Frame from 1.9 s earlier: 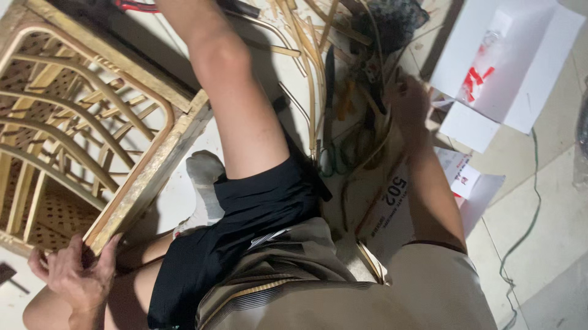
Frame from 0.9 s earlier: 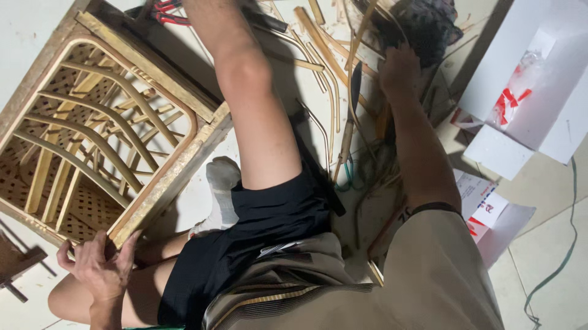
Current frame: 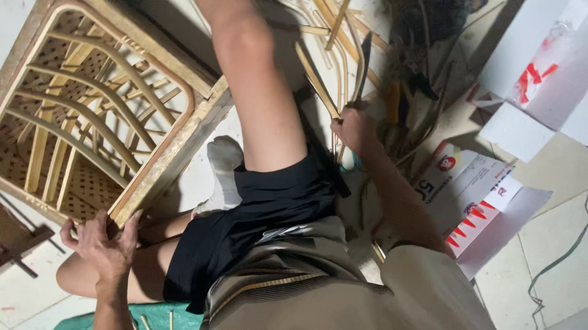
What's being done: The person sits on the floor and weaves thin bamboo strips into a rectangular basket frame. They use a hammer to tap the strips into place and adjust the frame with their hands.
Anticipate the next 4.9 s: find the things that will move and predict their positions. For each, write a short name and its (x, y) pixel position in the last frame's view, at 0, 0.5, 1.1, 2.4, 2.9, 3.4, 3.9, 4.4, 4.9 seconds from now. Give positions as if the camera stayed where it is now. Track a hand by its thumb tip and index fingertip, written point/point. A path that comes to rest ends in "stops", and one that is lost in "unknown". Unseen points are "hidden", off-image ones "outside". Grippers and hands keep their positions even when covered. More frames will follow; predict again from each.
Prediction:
rectangular woven basket in wooden frame: (96, 115) (96, 115) (67, 136) (78, 113) (73, 117) (108, 99) (120, 106) (80, 137) (94, 133)
thin bent bamboo strip: (323, 94) (354, 58) (353, 47) (93, 159) (102, 157) (114, 153) (120, 154) (69, 156) (82, 157)
left hand: (135, 217)/(110, 216) (138, 214)/(111, 217) (129, 225)/(102, 223) (137, 218)/(121, 209) (127, 217)/(112, 210) (12, 136)/outside (12, 146)/outside (115, 226)/(84, 208) (131, 223)/(108, 216)
right hand: (335, 122)/(344, 123) (344, 88)/(346, 85) (365, 73)/(363, 81) outside outside (3, 135)/outside (19, 130)/(14, 120) (259, 61)/(271, 42) (332, 118)/(335, 109)

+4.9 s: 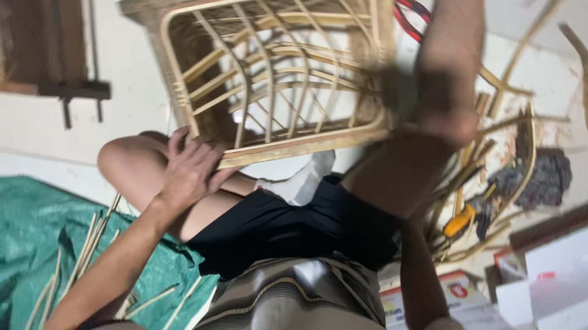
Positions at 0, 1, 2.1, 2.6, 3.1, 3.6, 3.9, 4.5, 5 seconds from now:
rectangular woven basket in wooden frame: (274, 73) (289, 62) (285, 62) (288, 62) (287, 60) (284, 59) (293, 54) (288, 49) (269, 54)
thin bent bamboo strip: (246, 82) (245, 65) (246, 71) (244, 59) (244, 58) (239, 66) (250, 58) (245, 57) (237, 64)
dark-handled hammer: hidden (328, 160) (271, 126) (222, 142) (210, 119) (300, 137) (283, 167) (297, 167) (319, 179)
left hand: (234, 165)/(223, 146) (165, 126)/(168, 114) (156, 136)/(159, 127) (137, 136)/(156, 125) (138, 137)/(162, 128) (225, 163)/(209, 134) (231, 161)/(220, 140) (229, 161)/(219, 139) (223, 156)/(230, 134)
right hand: (397, 185)/(400, 180) (303, 132)/(317, 159) (256, 136)/(258, 134) (204, 153)/(211, 137) (195, 126)/(204, 116) (289, 145)/(287, 127) (279, 177)/(278, 152) (296, 178)/(295, 155) (313, 187)/(318, 169)

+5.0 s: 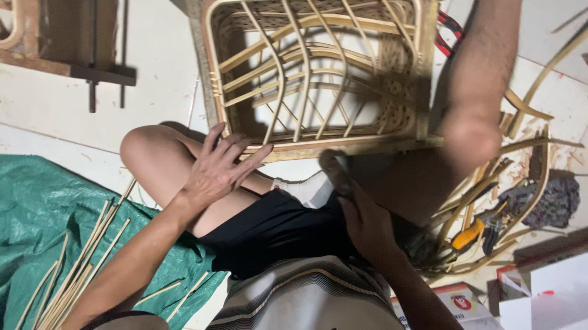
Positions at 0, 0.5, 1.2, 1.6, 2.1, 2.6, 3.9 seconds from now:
rectangular woven basket in wooden frame: (314, 66) (304, 73) (304, 71) (299, 74) (288, 76) (297, 83) (307, 70)
thin bent bamboo strip: (281, 73) (274, 75) (274, 73) (270, 80) (256, 84) (263, 81) (272, 71)
dark-handled hammer: (349, 194) (395, 173) (425, 166) (432, 152) (437, 114) outside outside
left hand: (256, 163)/(268, 143) (248, 163)/(268, 145) (249, 161)/(267, 144) (250, 166)/(252, 142) (208, 138)/(199, 115) (212, 136)/(199, 115) (186, 126)/(206, 127)
right hand: (344, 202)/(348, 184) (389, 178)/(393, 164) (418, 174)/(425, 160) (429, 156)/(436, 137) (438, 121)/(443, 105) outside outside

